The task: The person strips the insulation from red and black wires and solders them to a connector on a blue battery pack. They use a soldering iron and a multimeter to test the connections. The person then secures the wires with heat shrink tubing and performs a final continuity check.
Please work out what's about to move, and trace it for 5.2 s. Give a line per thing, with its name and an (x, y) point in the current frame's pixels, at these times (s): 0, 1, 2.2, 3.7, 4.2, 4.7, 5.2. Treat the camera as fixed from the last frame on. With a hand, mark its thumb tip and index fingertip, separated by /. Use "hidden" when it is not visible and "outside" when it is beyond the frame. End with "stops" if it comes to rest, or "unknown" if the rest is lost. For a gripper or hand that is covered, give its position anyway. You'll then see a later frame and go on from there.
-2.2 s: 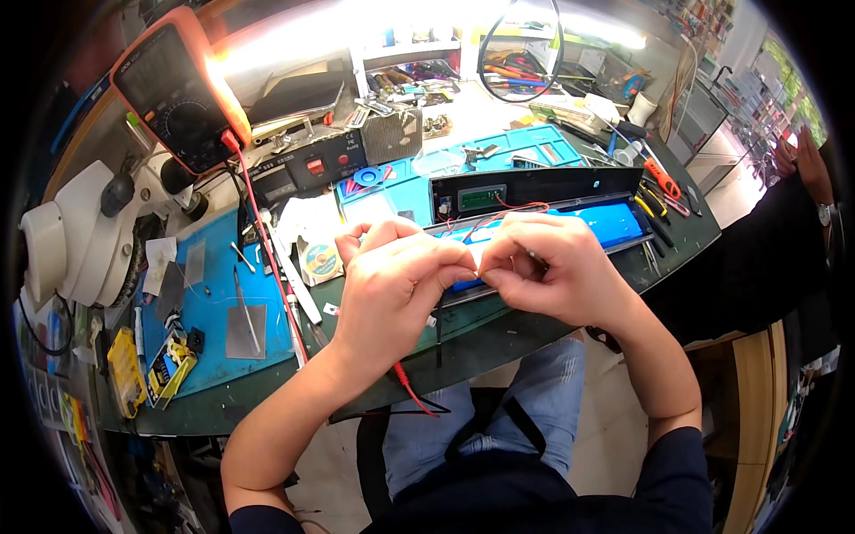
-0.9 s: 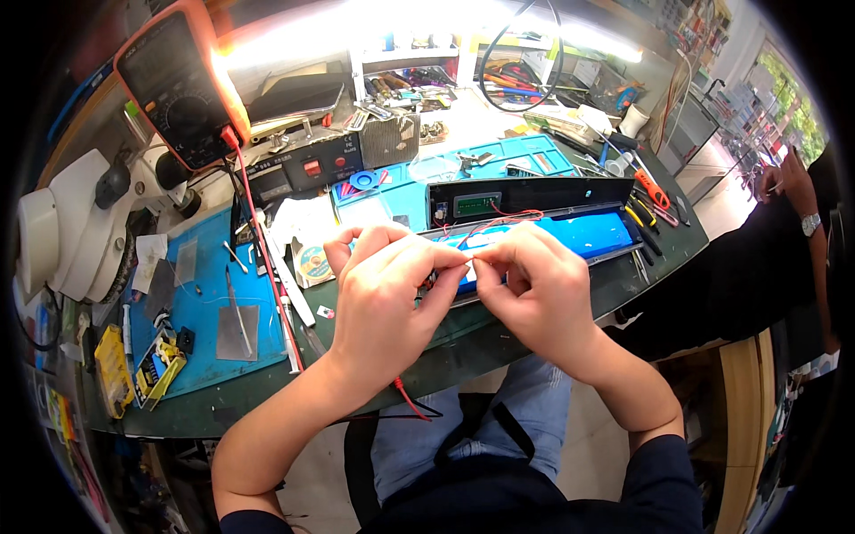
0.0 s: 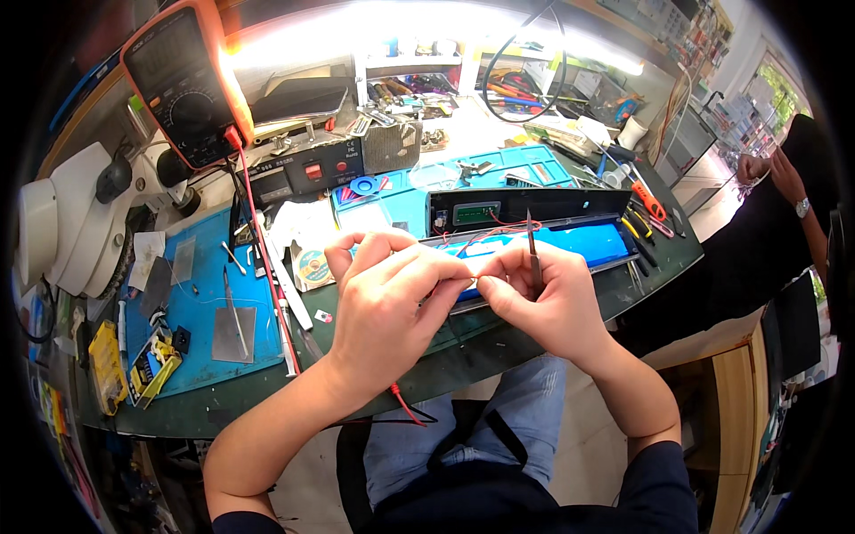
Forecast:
slim metal blade tool: (534, 256) hidden (482, 272) (485, 274) (492, 282) (487, 276) (524, 268)
right hand: (484, 296)/(484, 275) (485, 284)/(480, 264) (490, 290)/(481, 266) (492, 288)/(485, 261) (496, 297)/(489, 262) (490, 292)/(483, 250) (489, 294)/(495, 278)

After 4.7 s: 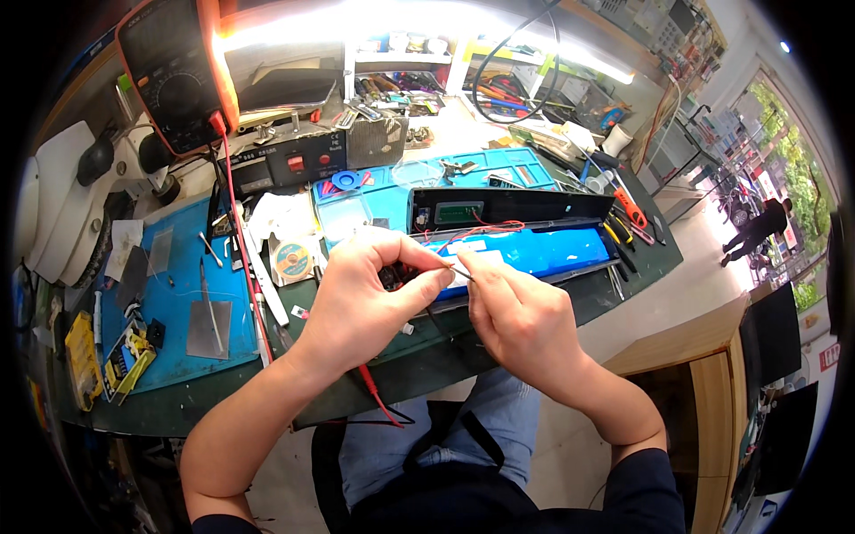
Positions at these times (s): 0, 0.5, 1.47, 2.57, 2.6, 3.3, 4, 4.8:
slim metal blade tool: (468, 276) (505, 269) (475, 287) hidden hidden (472, 264) (518, 258) (592, 275)
thin red wire: (449, 267) (458, 284) (453, 282) (461, 271) (462, 271) (459, 275) hidden hidden
right hand: (470, 292)/(465, 249) (469, 294)/(475, 278) (470, 287)/(474, 275) (476, 280)/(476, 257) (476, 280)/(475, 257) (469, 274)/(487, 273) (501, 260)/(509, 247) (606, 253)/(614, 237)

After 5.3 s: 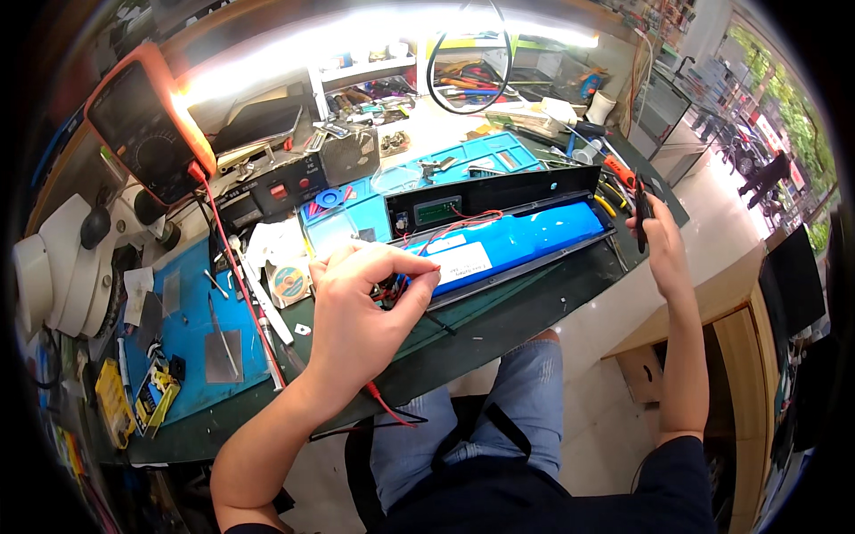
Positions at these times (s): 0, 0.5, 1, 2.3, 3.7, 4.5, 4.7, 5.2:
yellow and blue soldering iron: hidden hidden hidden hidden hidden hidden outside (594, 295)
black-handled wire cutters: (641, 216) (490, 295) (484, 293) (656, 201) (655, 187) stops
thin red wire: (436, 271) (436, 273) (433, 272) hidden hidden (416, 282) stops
thin solder wire: hidden hidden hidden hidden hidden (229, 325) (269, 360) (392, 301)
left hand: (430, 283)/(427, 279) (430, 285)/(425, 278) (430, 282)/(425, 276) (435, 287)/(433, 283) (430, 293)/(430, 284) (284, 371)/(271, 355) (271, 366)/(263, 361) (367, 300)/(375, 289)
right hand: (641, 220)/(630, 198) (476, 321)/(484, 265) (470, 320)/(477, 265) (637, 193)/(655, 183) (485, 222)/(494, 263) outside outside (601, 306)/(603, 274)

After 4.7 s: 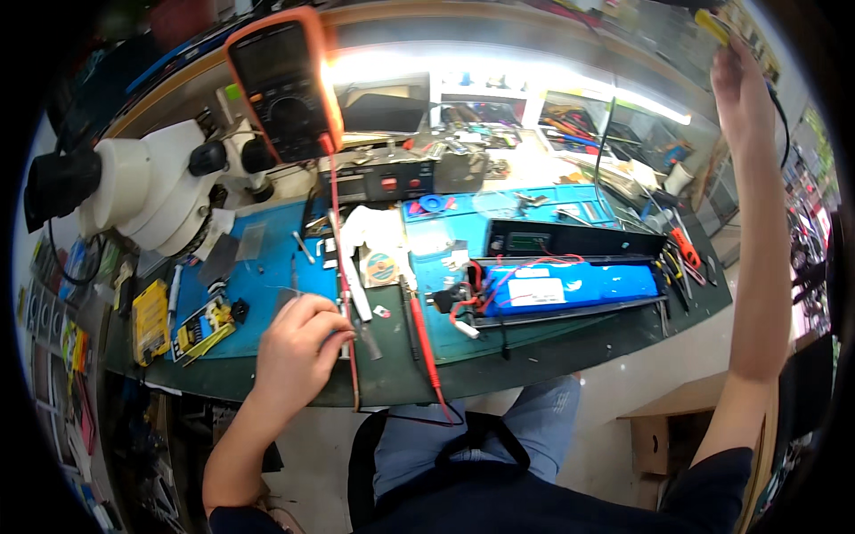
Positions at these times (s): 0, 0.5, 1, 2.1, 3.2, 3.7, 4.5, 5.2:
yellow and blue soldering iron: (713, 27) (643, 351) (608, 357) (602, 357) stops
thin solder wire: (345, 328) (484, 309) (507, 290) (511, 296) stops
left hand: (344, 334)/(340, 327) (464, 303)/(476, 296) (478, 295)/(494, 284) (485, 297)/(500, 289) (481, 297)/(498, 288) (482, 297)/(497, 288) (487, 300)/(501, 288) (487, 299)/(503, 287)
right hand: (731, 45)/(722, 38) (646, 362)/(654, 336) (628, 351)/(604, 342) (618, 357)/(595, 342) stops

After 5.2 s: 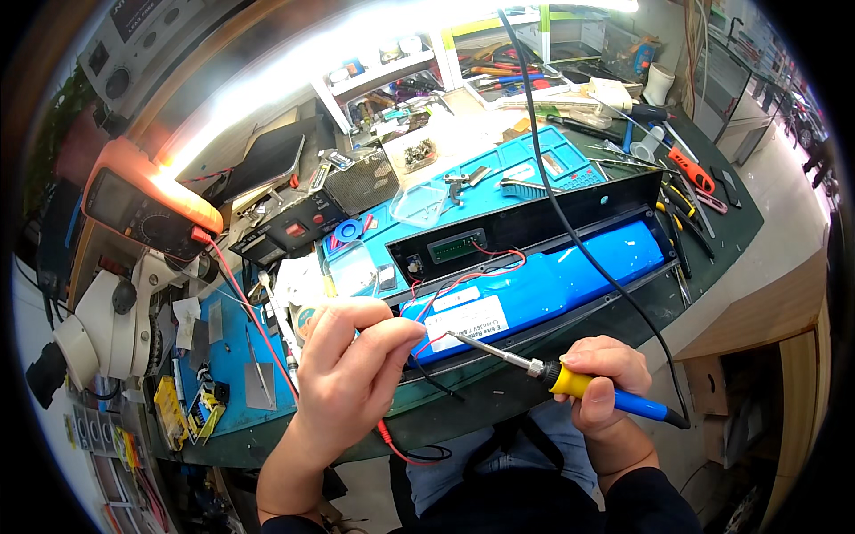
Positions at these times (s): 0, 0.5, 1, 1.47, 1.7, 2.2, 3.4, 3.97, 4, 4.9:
yellow and blue soldering iron: (570, 383) (571, 383) (571, 383) (572, 383) (573, 383) (579, 379) (579, 380) (587, 377) (589, 376) (625, 366)
thin solder wire: (436, 330) (439, 330) (441, 329) (444, 328) (442, 316) (437, 320) (455, 327) (450, 322) (445, 320) (292, 368)
left hand: (408, 341)/(411, 329) (418, 340)/(420, 328) (421, 337)/(423, 325) (422, 339)/(427, 327) (415, 333)/(423, 317) (404, 333)/(408, 323) (423, 340)/(426, 331) (416, 339)/(417, 326) (412, 340)/(412, 324) (330, 398)/(327, 381)
right hand: (588, 392)/(562, 362) (591, 395)/(561, 363) (588, 393)/(562, 364) (589, 391)/(563, 362) (589, 393)/(565, 363) (602, 390)/(576, 354) (606, 390)/(577, 354) (614, 386)/(583, 351) (616, 385)/(585, 351) (603, 415)/(633, 327)

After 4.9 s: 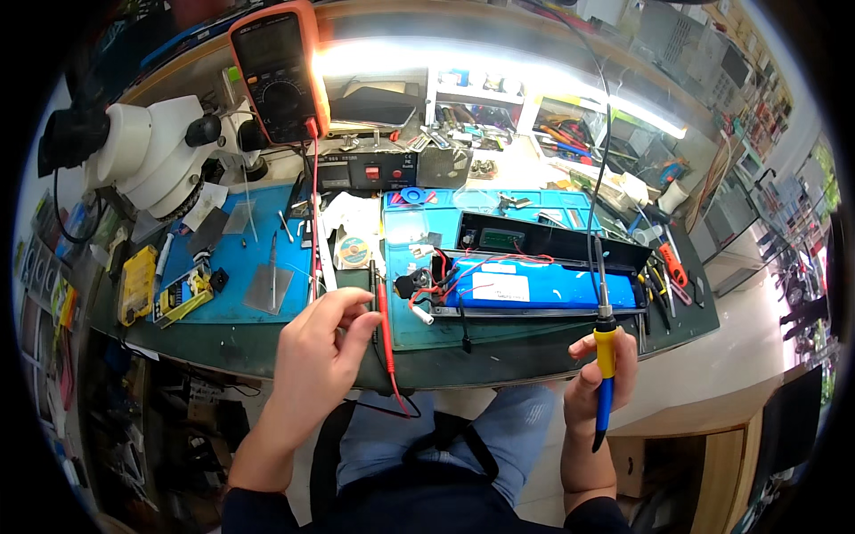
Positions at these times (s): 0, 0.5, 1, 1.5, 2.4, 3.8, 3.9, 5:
yellow and blue soldering iron: (605, 350) (593, 341) (625, 296) (617, 328) (500, 274) (516, 278) (516, 275) (505, 271)
thin red wire: (474, 287) (474, 287) (474, 287) (465, 286) (449, 283) (459, 286) (458, 284) (450, 279)
thin solder wire: (314, 283) (298, 273) stops
black plastic connector: (405, 286) (405, 286) (405, 286) (413, 283) (424, 280) (429, 246) (427, 251) (428, 240)
left hand: (363, 311)/(363, 298) (400, 280)/(400, 264) (393, 319)/(381, 315) (472, 292)/(470, 277) (417, 294)/(394, 258) (428, 249)/(432, 227) (424, 248)/(428, 226) (421, 251)/(417, 225)
right hand: (583, 384)/(615, 326) (558, 357)/(579, 320) (580, 313)/(604, 282) (573, 344)/(592, 318) (454, 289)/(473, 276) (463, 292)/(487, 279) (463, 292)/(486, 277) (456, 289)/(471, 262)

